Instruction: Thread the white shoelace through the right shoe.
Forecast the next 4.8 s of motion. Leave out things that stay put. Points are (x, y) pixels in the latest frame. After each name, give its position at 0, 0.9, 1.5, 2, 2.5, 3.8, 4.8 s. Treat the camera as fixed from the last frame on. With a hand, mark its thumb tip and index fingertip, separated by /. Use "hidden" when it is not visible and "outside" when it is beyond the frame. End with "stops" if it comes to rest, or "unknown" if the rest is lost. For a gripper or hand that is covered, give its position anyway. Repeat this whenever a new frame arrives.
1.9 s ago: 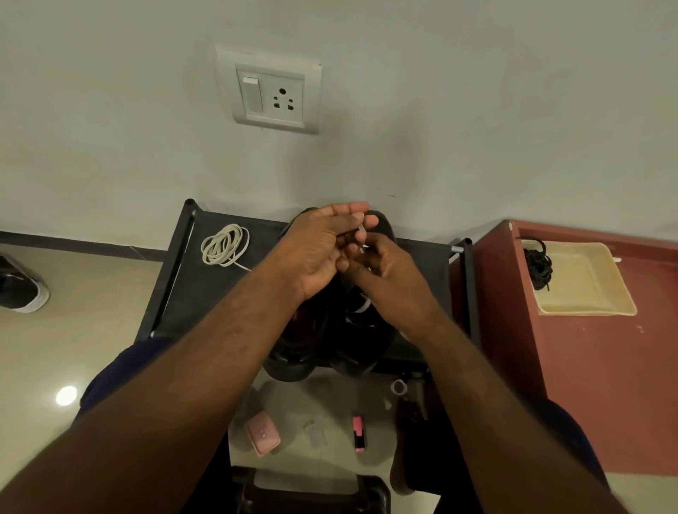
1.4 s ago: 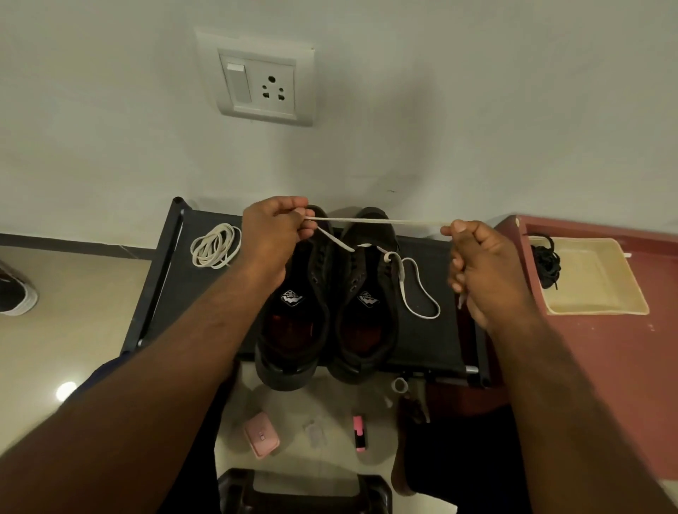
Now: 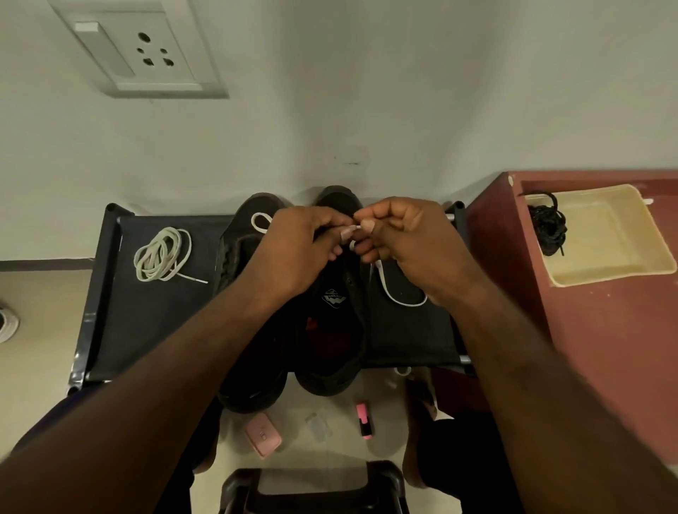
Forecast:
left hand: (347, 228)/(357, 225) (346, 243)/(345, 241) (344, 240)/(358, 244) (349, 237)/(353, 240) (347, 238)/(350, 240) (344, 238)/(350, 243) (347, 231)/(362, 215)
right hand: (366, 224)/(359, 223) (354, 262)/(353, 255) (367, 255)/(360, 255) (364, 264)/(363, 261) (352, 252)/(359, 266) (361, 257)/(357, 255) (352, 240)/(349, 233)

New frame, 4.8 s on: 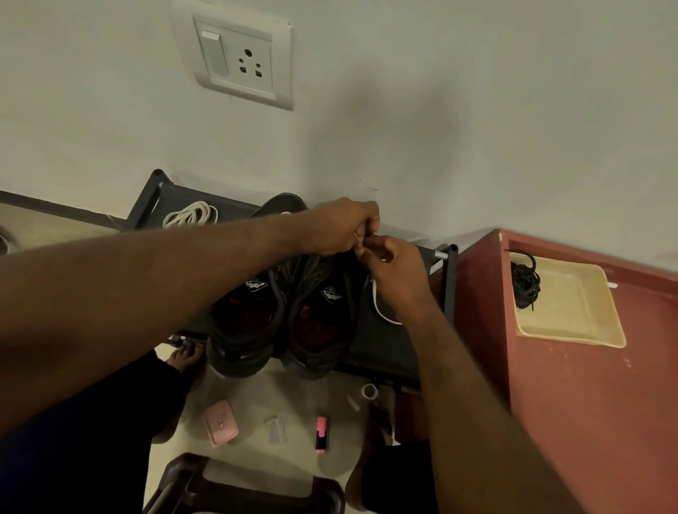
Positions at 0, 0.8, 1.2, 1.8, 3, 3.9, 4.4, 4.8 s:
left hand: (356, 242)/(372, 232) (364, 276)/(356, 264) (359, 270)/(356, 265) (357, 271)/(355, 263) (357, 270)/(357, 261) (354, 269)/(351, 262) (347, 276)/(349, 270) (347, 267)/(340, 276)
right hand: (358, 250)/(357, 244) (368, 252)/(370, 253) (366, 258)/(367, 256) (361, 262)/(368, 254) (362, 260)/(371, 252) (354, 264)/(358, 267) (355, 263)/(353, 269) (352, 265)/(351, 272)

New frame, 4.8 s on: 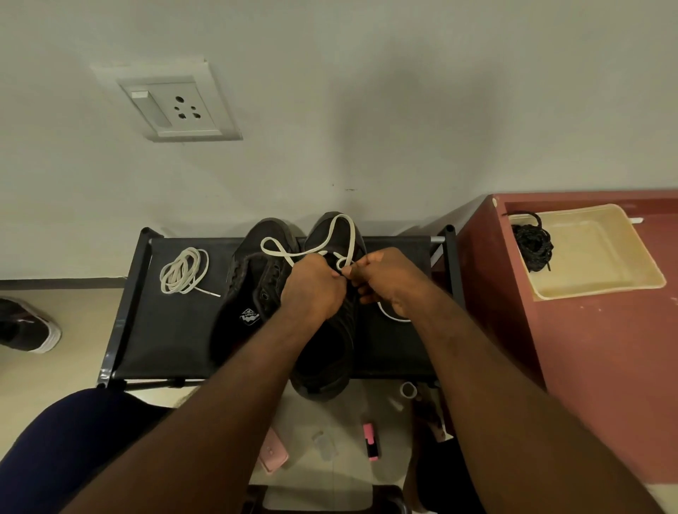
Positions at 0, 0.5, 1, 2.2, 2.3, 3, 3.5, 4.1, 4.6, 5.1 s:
white shoelace: (343, 248) (345, 253) (366, 243) (332, 272) (328, 288) (305, 313) (329, 280) (339, 291) (351, 279) (364, 248)
left hand: (340, 274)/(336, 284) (333, 280)/(335, 288) (337, 149)/(347, 160) (322, 270)/(319, 288) (331, 260)/(344, 275) (283, 279)/(292, 327) (288, 246)/(285, 281) (308, 280)/(313, 303) (332, 288)/(341, 301) (382, 307)/(366, 260)
right hand: (345, 271)/(346, 278) (344, 279)/(347, 275) (336, 286)/(353, 277) (313, 336)/(328, 288) (324, 331)/(343, 284) (337, 308)/(327, 294) (357, 269)/(363, 254) (339, 264)/(338, 258) (389, 269)/(383, 250) (394, 214)/(395, 214)

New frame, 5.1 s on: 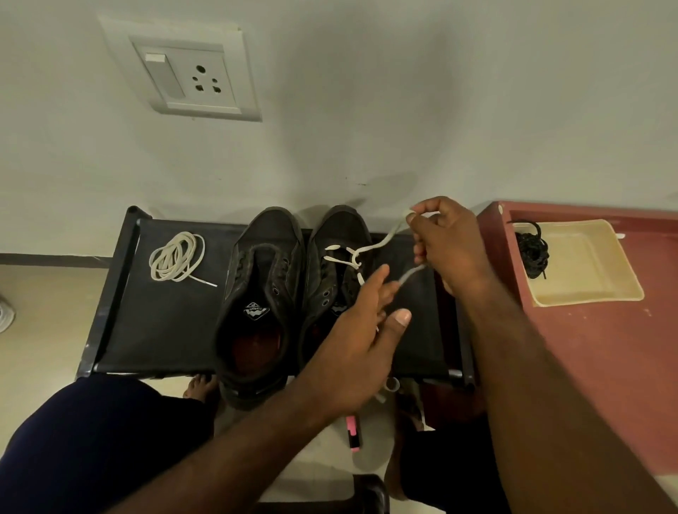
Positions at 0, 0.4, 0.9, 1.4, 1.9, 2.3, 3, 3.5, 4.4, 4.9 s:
white shoelace: (376, 246) (366, 286) (359, 275) (348, 262) (352, 254) (352, 256) (339, 234) (335, 238) stops
left hand: (407, 310)/(388, 260) (355, 269)/(359, 257) (356, 258)/(348, 252) (299, 232)/(304, 236) (331, 274)/(318, 255) (339, 293)/(329, 279) (322, 262)/(324, 255) (327, 269)/(325, 266) (327, 259)/(313, 268) (323, 259)/(316, 267)
right hand: (411, 214)/(411, 214) (349, 259)/(337, 255) (357, 257)/(353, 248) (392, 253)/(394, 256) (405, 212)/(406, 169) (371, 240)/(356, 226) (332, 242)/(329, 229) (334, 251)/(325, 232) (328, 250)/(329, 236) (324, 249)/(329, 235)

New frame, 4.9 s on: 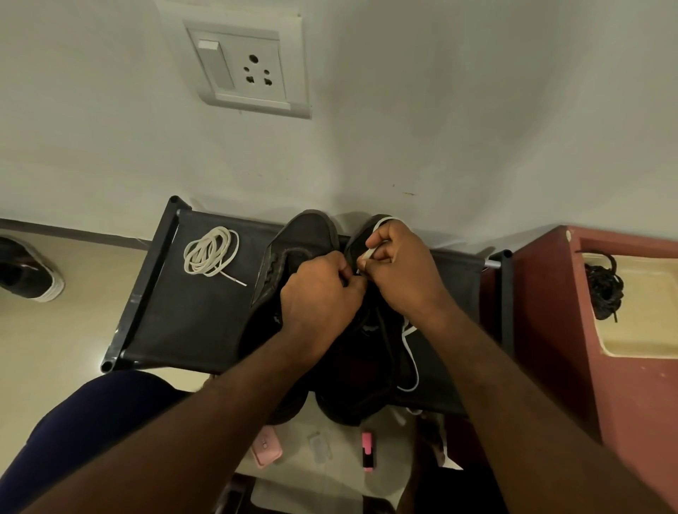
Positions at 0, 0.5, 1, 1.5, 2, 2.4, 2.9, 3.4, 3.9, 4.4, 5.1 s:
white shoelace: (373, 250) (374, 253) (377, 245) (382, 248) (378, 247) (381, 246) (375, 257) (370, 264) (343, 293) (366, 289) (377, 280)
left hand: (359, 272)/(351, 279) (349, 280)/(353, 282) (345, 286)/(348, 286) (355, 286)/(352, 286) (359, 283)/(350, 291) (353, 279)/(345, 292) (353, 261)/(360, 270) (332, 276)/(329, 265) (329, 219)/(351, 264) (336, 294)/(335, 257) (345, 278)/(343, 290)
right hand: (361, 260)/(369, 247) (358, 265)/(374, 248) (360, 264)/(360, 261) (361, 271)/(359, 271) (366, 270)/(349, 279) (369, 268)/(349, 271) (350, 298)/(353, 284) (363, 291)/(358, 275) (367, 296)/(395, 254) (425, 290)/(417, 280) (395, 300)/(397, 307)

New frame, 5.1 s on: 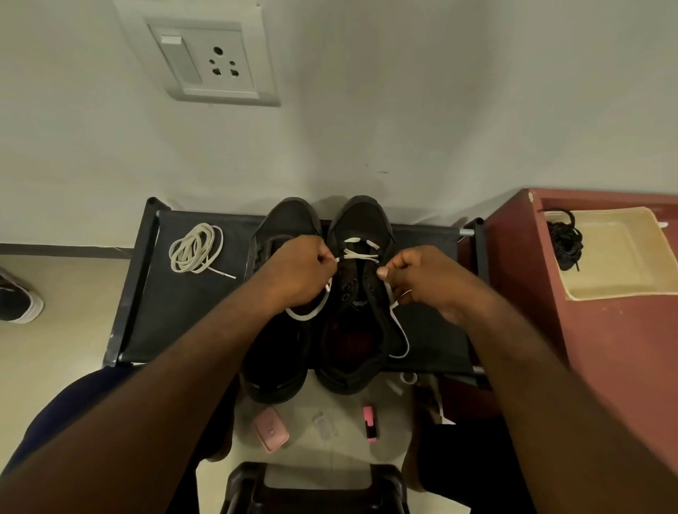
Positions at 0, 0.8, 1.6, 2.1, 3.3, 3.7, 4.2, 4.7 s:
white shoelace: (360, 256) (359, 255) (362, 255) (362, 256) (377, 254) (360, 233) (355, 239) (372, 220)
left hand: (330, 258)/(330, 269) (332, 243)/(332, 255) (343, 251)/(338, 257) (329, 243)/(334, 248) (351, 232)/(356, 202) (313, 220)/(309, 206) (350, 205)/(370, 224) (366, 254)/(369, 195)
right hand: (379, 273)/(381, 280) (378, 262)/(379, 268) (382, 265)/(381, 268) (388, 258)/(377, 263) (397, 235)/(387, 225) (436, 238)/(420, 225) (381, 254)/(354, 249) (432, 201)/(416, 230)

